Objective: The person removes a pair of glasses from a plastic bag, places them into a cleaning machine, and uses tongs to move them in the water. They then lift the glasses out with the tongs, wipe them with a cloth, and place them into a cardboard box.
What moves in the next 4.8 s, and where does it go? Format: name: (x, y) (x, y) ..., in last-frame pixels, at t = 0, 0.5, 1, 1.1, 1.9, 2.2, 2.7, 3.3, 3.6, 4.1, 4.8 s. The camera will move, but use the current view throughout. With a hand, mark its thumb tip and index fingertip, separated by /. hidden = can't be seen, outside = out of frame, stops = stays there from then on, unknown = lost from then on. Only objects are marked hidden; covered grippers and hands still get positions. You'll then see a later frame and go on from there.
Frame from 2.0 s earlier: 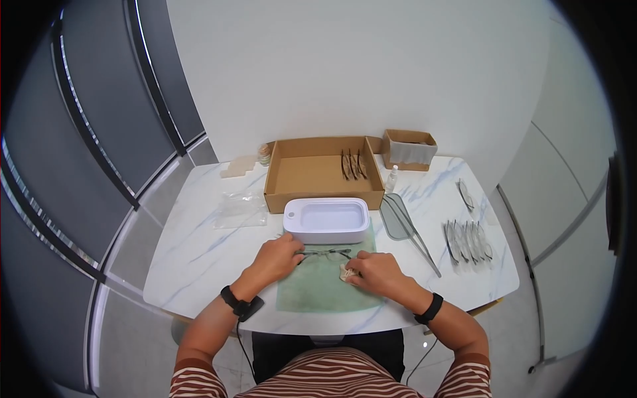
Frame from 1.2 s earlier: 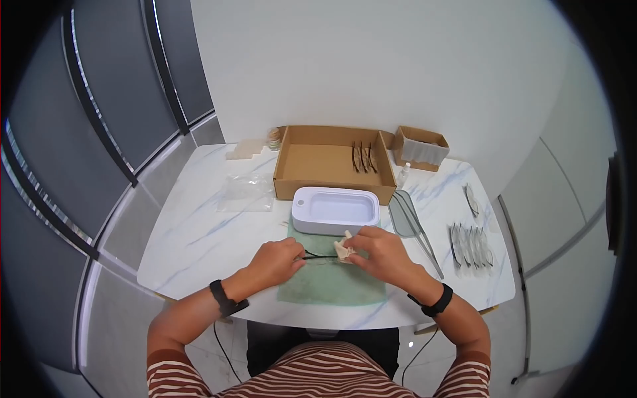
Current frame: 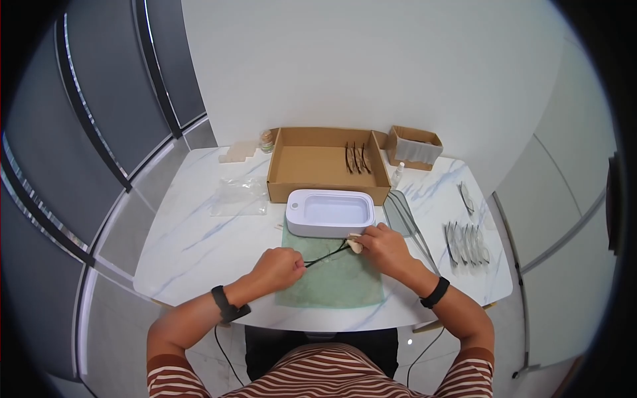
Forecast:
black-framed glasses: (324, 258) (326, 259) (336, 261) (331, 263) (335, 261) (339, 260) (338, 261) (337, 261) (333, 264) (347, 243) (377, 236)
beige wiping cloth: (354, 244) (373, 242) (355, 244) (342, 245) (355, 251) (372, 247) (322, 267) (351, 259) (348, 261) (381, 237) (402, 236)
left hand: (302, 270)/(297, 268) (329, 253)/(340, 252) (331, 263)/(327, 261) (326, 262)/(322, 260) (318, 269)/(316, 265) (315, 268)/(313, 266) (314, 268)/(311, 265) (317, 270)/(317, 265) (318, 268)/(318, 264) (318, 260)/(319, 256) (361, 243)/(361, 243)
right hand: (365, 250)/(360, 244) (379, 253)/(377, 242) (364, 254)/(360, 242) (351, 256)/(347, 243) (365, 256)/(358, 249) (379, 249)/(374, 242) (336, 271)/(326, 261) (360, 259)/(355, 252) (357, 262)/(353, 257) (383, 236)/(377, 232) (406, 238)/(395, 235)

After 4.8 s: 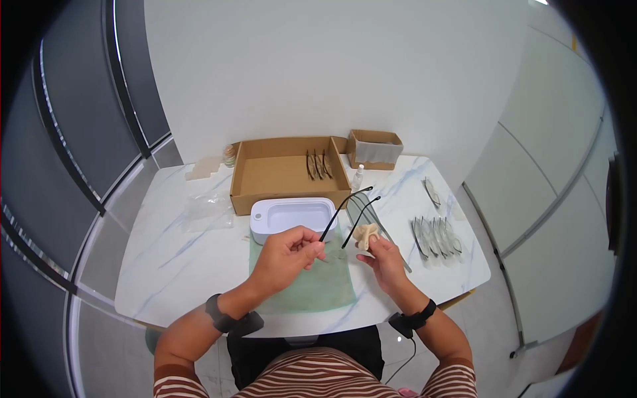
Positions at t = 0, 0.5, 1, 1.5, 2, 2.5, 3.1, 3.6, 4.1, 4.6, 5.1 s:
black-framed glasses: (335, 237) (349, 234) (350, 241) (347, 236) (356, 237) (351, 235) (337, 249) (307, 272) (300, 267) stops
beige wiping cloth: (365, 236) (346, 251) (355, 239) (404, 205) (344, 255) (346, 255) (406, 211) (330, 270) (308, 261) (304, 269) (310, 258)
left hand: (320, 245)/(321, 246) (337, 256)/(334, 254) (338, 258)/(337, 256) (333, 254)/(331, 253) (337, 255)/(336, 251) (338, 270)/(337, 250) (313, 269)/(314, 264) (277, 279)/(279, 275) (283, 286)/(283, 282) stops
right hand: (370, 237)/(359, 235) (348, 247)/(341, 248) (354, 238)/(348, 240) (403, 211)/(395, 212) (347, 257)/(337, 257) (349, 250)/(340, 250) (408, 213)/(403, 212) (342, 281)/(335, 269) (330, 277)/(315, 259) (326, 283)/(310, 269) (329, 275)/(314, 263)

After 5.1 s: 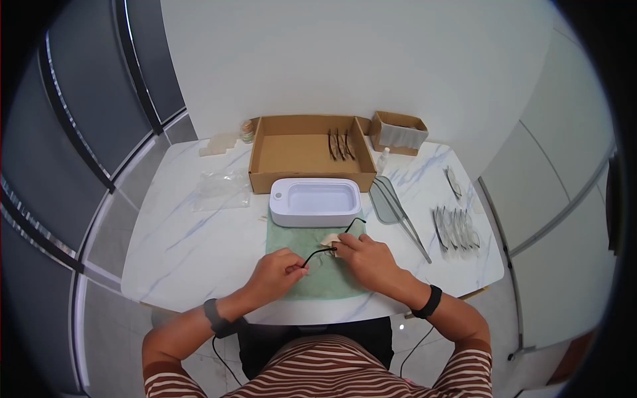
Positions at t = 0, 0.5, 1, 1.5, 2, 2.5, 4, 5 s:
beige wiping cloth: (331, 243) (311, 265) (310, 277) (325, 239) (312, 266) (377, 263) (370, 258) (353, 251)
left hand: (304, 272)/(303, 267) (301, 274)/(301, 270) (303, 272)/(302, 268) (304, 270)/(302, 269) (301, 268)/(300, 264) (296, 261)/(302, 254) (320, 257)/(322, 255) (305, 252)/(301, 248)
right hand: (350, 262)/(336, 248) (331, 279)/(317, 267) (330, 287)/(311, 274) (345, 261)/(333, 245) (326, 285)/(312, 274) (383, 269)/(378, 250) (375, 265)/(368, 247) (366, 262)/(358, 247)

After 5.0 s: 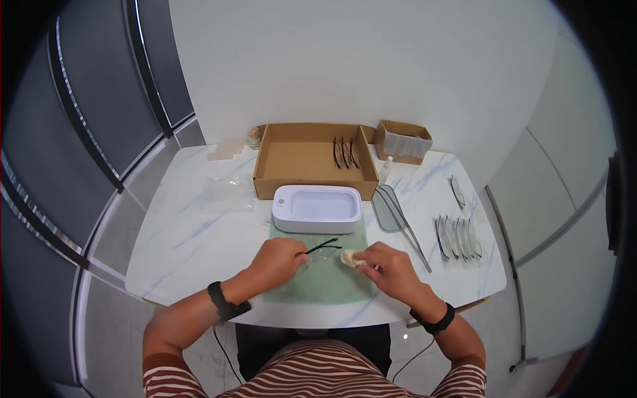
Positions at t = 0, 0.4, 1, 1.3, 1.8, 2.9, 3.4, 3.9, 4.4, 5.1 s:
black-framed glasses: (318, 250) (334, 267) (330, 239) (329, 237) (333, 257) (308, 223) (304, 208) (321, 168) (324, 139) (329, 155)
beige wiping cloth: (351, 258) (345, 235) (326, 248) (311, 275) (337, 225) (317, 274) (324, 259) (334, 257) stops
left hand: (305, 258)/(301, 254) (331, 264)/(335, 273) (325, 247)/(333, 254) (324, 244)/(331, 248) (329, 258)/(335, 264) (304, 229)/(313, 234) (303, 213)/(310, 218) (319, 177)/(326, 175) (315, 146)/(312, 145) (324, 158)/(323, 161)
right hand: (364, 269)/(357, 254) (357, 249)/(355, 233) (346, 264)/(335, 248) (335, 286)/(322, 275) (355, 233)/(353, 222) (336, 279)/(330, 274) (330, 259)/(324, 248) (323, 203)/(323, 204) (354, 143)/(353, 145) (345, 147)/(343, 150)

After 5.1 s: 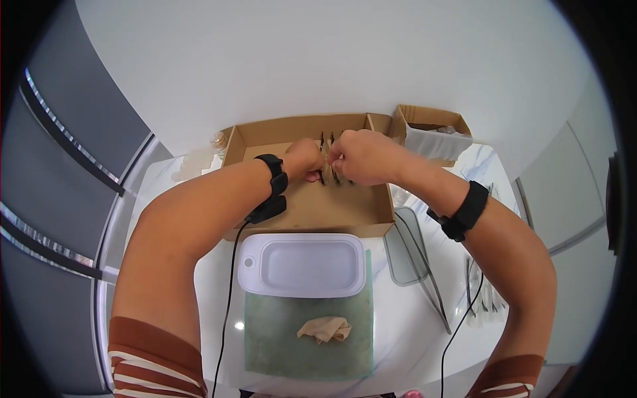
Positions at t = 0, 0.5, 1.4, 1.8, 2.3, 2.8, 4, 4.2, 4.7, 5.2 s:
black-framed glasses: (496, 207) (496, 207) (496, 207) (496, 207) (496, 208) (504, 194) (260, 282) (276, 283) (293, 285) (316, 263)
clear plastic bag: (497, 210) (497, 210) (497, 210) (497, 210) (497, 212) (507, 199) (250, 310) (263, 309) (268, 319) (175, 296)
left hand: (319, 163)/(317, 170) (315, 161)/(315, 171) (409, 185)/(387, 199) (459, 275)/(461, 273) (488, 231)/(483, 234) (495, 218)/(481, 198) (207, 271)/(221, 280) (219, 272)/(234, 280) (224, 282)/(246, 288) (149, 261)/(164, 263)
right hand: (342, 166)/(340, 166) (350, 163)/(350, 164) (498, 260)/(485, 258) (534, 254)/(532, 248) (504, 227)/(515, 226) (526, 218)/(523, 218) (321, 323)/(314, 307) (328, 319)/(317, 303) (341, 312)/(336, 300) (368, 289)/(368, 279)

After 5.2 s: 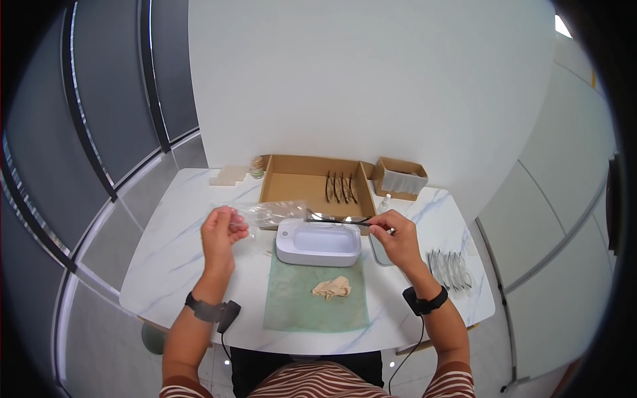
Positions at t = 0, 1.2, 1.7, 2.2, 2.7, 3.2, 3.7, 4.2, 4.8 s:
black-framed glasses: (340, 220) (321, 238) stops
clear plastic bag: (271, 213) (285, 267) (228, 227) stops
long metal tongs: (403, 265) (403, 265) (403, 265) (403, 265) (403, 265) (403, 265) (400, 257) (409, 240) (362, 233)
left hand: (226, 208)/(235, 214) (247, 251)/(253, 256) (198, 213)/(203, 215) (209, 227)/(207, 219) (229, 242)/(232, 230) (236, 241)/(236, 232) (263, 210)/(267, 214) (264, 219)/(266, 219) (270, 223)/(273, 224)
right hand: (370, 230)/(370, 223) (364, 240)/(363, 235) (363, 242)/(360, 238) (379, 241)/(376, 238) (410, 247)/(408, 244) (408, 260)/(410, 252) (393, 267)/(405, 255) (416, 255)/(417, 245) (383, 239)/(374, 228)

